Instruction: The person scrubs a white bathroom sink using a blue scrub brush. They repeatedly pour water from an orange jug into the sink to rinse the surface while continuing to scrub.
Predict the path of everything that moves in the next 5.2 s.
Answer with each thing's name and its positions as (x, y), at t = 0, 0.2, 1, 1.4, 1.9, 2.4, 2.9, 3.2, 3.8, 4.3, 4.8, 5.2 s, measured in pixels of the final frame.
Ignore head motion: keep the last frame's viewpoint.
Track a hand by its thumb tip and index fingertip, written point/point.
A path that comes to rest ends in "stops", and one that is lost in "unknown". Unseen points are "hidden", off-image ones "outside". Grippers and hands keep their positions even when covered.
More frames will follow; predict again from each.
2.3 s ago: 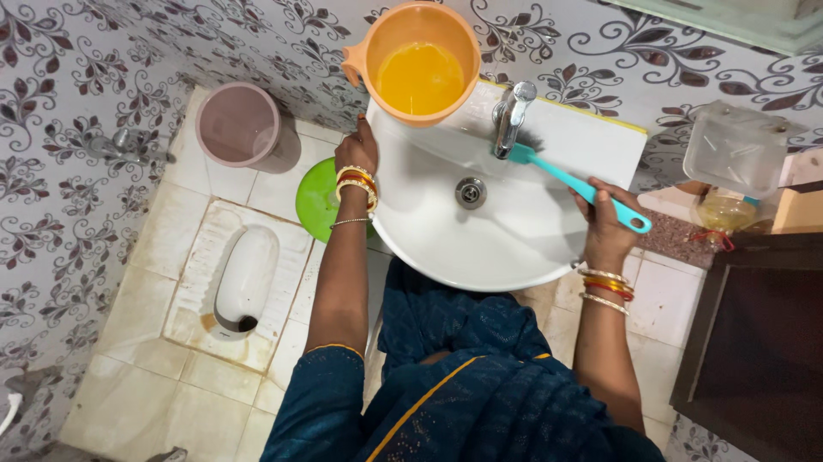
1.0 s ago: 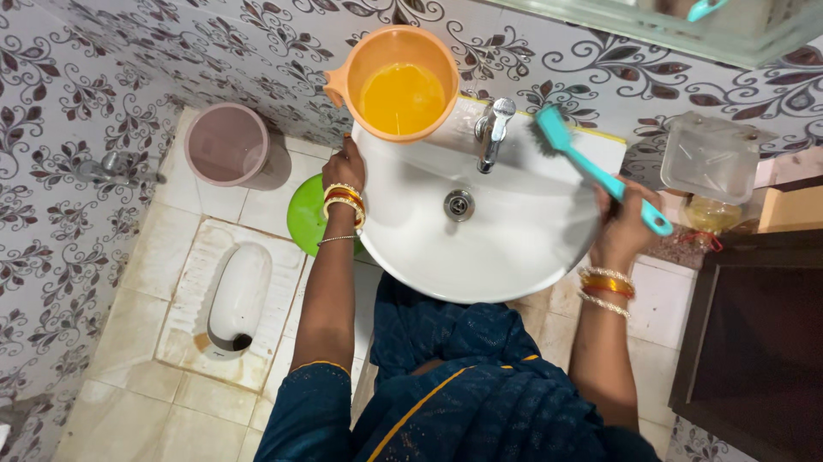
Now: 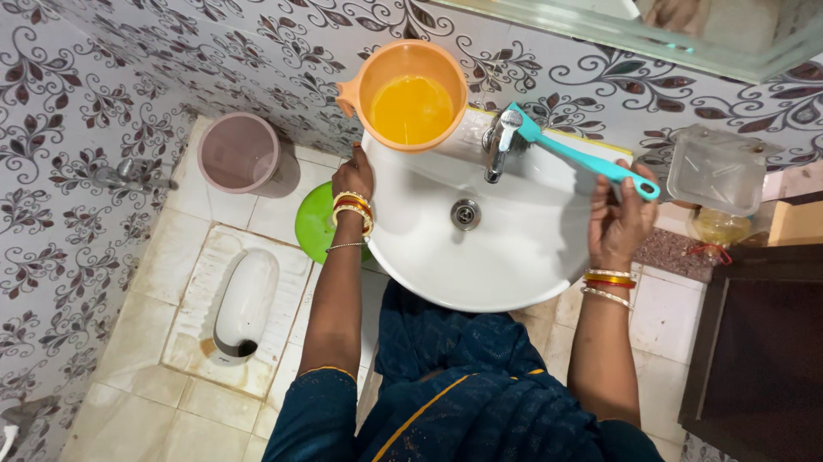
turquoise scrub brush: (579, 157) (580, 156) (566, 138) (575, 158) (576, 203) (601, 225) (576, 228) (564, 223) (561, 198) (476, 230) (456, 158) (446, 158)
left hand: (357, 143)/(367, 171) (357, 143)/(368, 171) (356, 143)/(368, 171) (357, 143)/(367, 172) (356, 142)/(365, 168) (356, 144)/(365, 171) (357, 145)/(366, 172) (357, 145)/(365, 171) (370, 151)/(349, 127) stops
right hand: (627, 180)/(636, 167) (628, 173)/(654, 165) (607, 161)/(586, 135) (600, 178)/(588, 157) (577, 246)/(581, 235) (576, 265)/(611, 236) (548, 262)/(580, 236) (542, 256)/(566, 230) (545, 233)/(571, 206) (490, 277)/(489, 246) (442, 205)/(450, 181) (417, 212)/(430, 185)

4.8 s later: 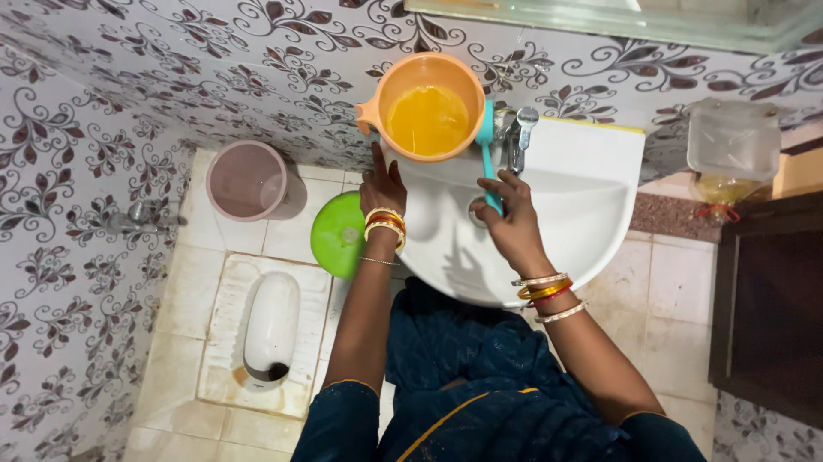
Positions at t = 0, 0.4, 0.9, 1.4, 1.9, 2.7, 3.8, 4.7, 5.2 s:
turquoise scrub brush: (487, 160) (481, 164) (484, 164) (487, 179) (490, 159) (494, 159) (497, 186) (496, 165) (487, 156)
right hand: (480, 209)/(483, 184) (458, 220)/(468, 193) (472, 193)/(475, 183) (484, 211)/(483, 197) (484, 190)/(484, 176) (495, 191)/(491, 180) (493, 216)/(489, 206) (495, 191)/(492, 180) (486, 189)/(483, 176)

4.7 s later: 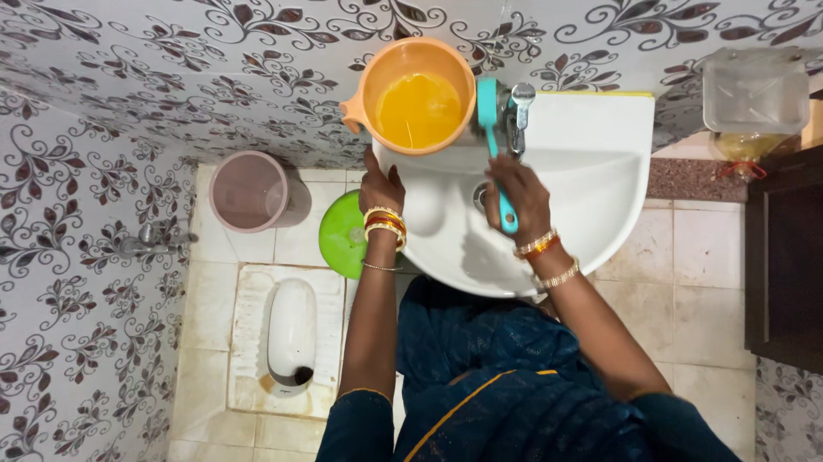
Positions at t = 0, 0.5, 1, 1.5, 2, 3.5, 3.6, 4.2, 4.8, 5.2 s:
turquoise scrub brush: (494, 154) (483, 146) (493, 164) (510, 192) (508, 182) (585, 198) (572, 182) (547, 155) (541, 185) (554, 194)
right hand: (495, 181)/(491, 171) (485, 180)/(481, 168) (493, 199)/(488, 189) (514, 224)/(505, 214) (515, 216)/(505, 204) (598, 238)/(595, 220) (579, 213)/(576, 193) (542, 186)/(544, 169) (544, 214)/(549, 196) (543, 228)/(548, 211)

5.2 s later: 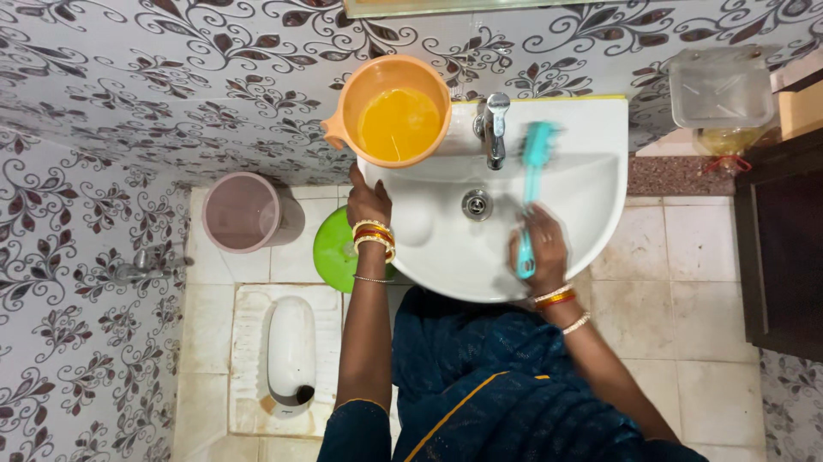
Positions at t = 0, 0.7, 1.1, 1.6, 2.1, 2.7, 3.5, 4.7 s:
turquoise scrub brush: (530, 195) (603, 181) (586, 175) (602, 149) (572, 191) (526, 202) (505, 229) (509, 211)
right hand: (522, 228)/(525, 212) (588, 212)/(592, 195) (583, 204)/(587, 189) (586, 176)/(591, 161) (565, 220)/(571, 203) (531, 238)/(529, 222) (516, 261)/(511, 246) (525, 249)/(508, 236)

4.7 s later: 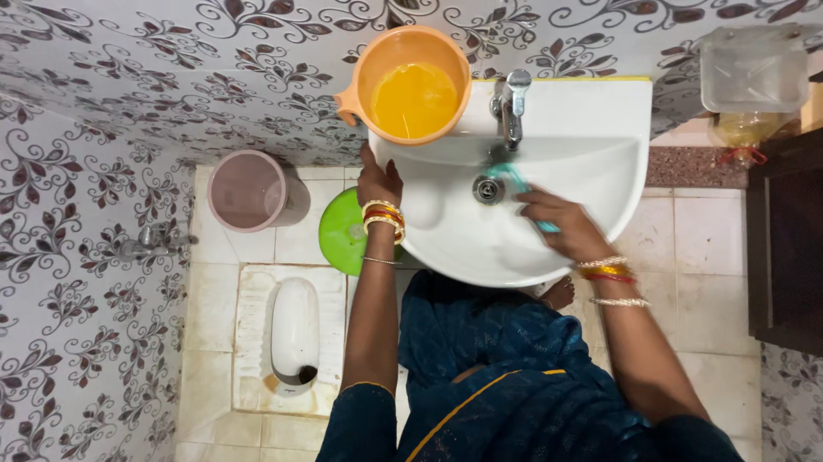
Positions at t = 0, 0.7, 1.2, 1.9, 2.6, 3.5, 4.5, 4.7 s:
turquoise scrub brush: (525, 193) (489, 186) (516, 176) (491, 217) (534, 217) (523, 236) (504, 263) (586, 212)
left hand: (390, 162)/(365, 142) (388, 162)/(365, 143) (389, 161)/(365, 146) (382, 147)/(368, 148) stops
right hand: (540, 232)/(523, 218) (503, 210)/(493, 199) (532, 177)/(532, 171) (522, 205)/(517, 208) (560, 193)/(554, 200) (549, 211)/(546, 208) (506, 266)/(505, 265) (561, 232)/(562, 231)

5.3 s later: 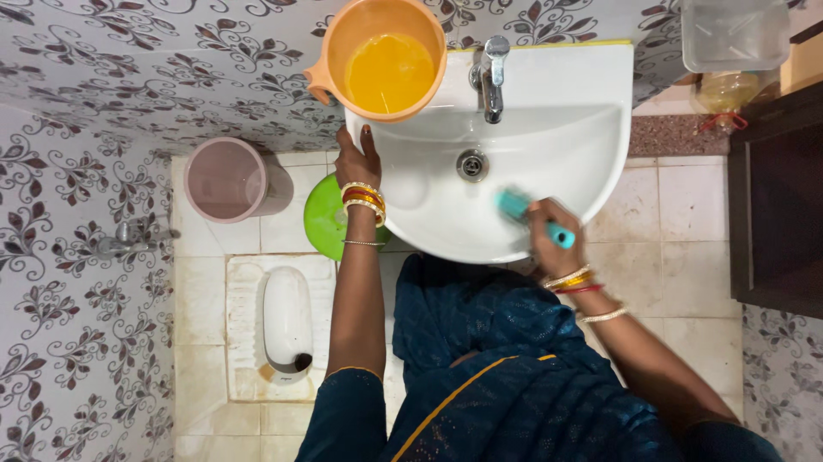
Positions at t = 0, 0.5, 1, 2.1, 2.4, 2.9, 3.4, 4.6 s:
turquoise scrub brush: (532, 216) (536, 198) (517, 189) (494, 206) (514, 163) (487, 153) (439, 187) (501, 219)
right hand: (534, 204)/(528, 216) (533, 198)/(528, 199) (519, 176)/(513, 180) (507, 193)/(499, 192) (519, 162)/(511, 159) (489, 147)/(485, 148) (459, 176)/(454, 179) (501, 223)/(497, 219)

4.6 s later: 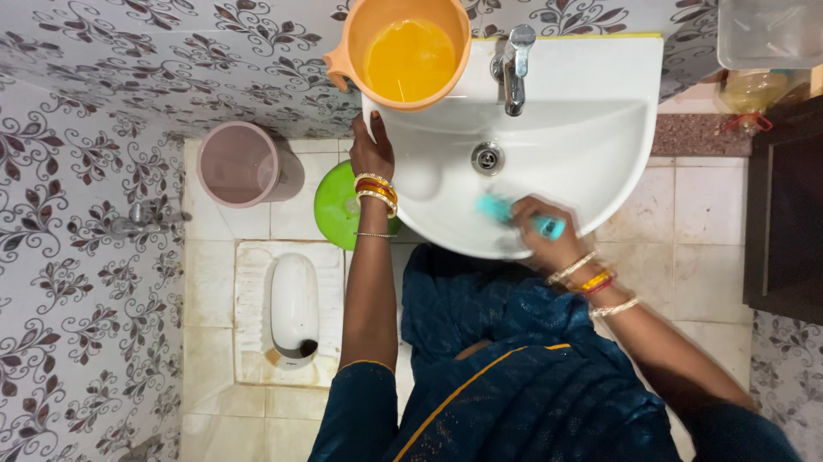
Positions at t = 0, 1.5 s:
right hand: (518, 219)/(514, 215) (541, 207)/(531, 210)

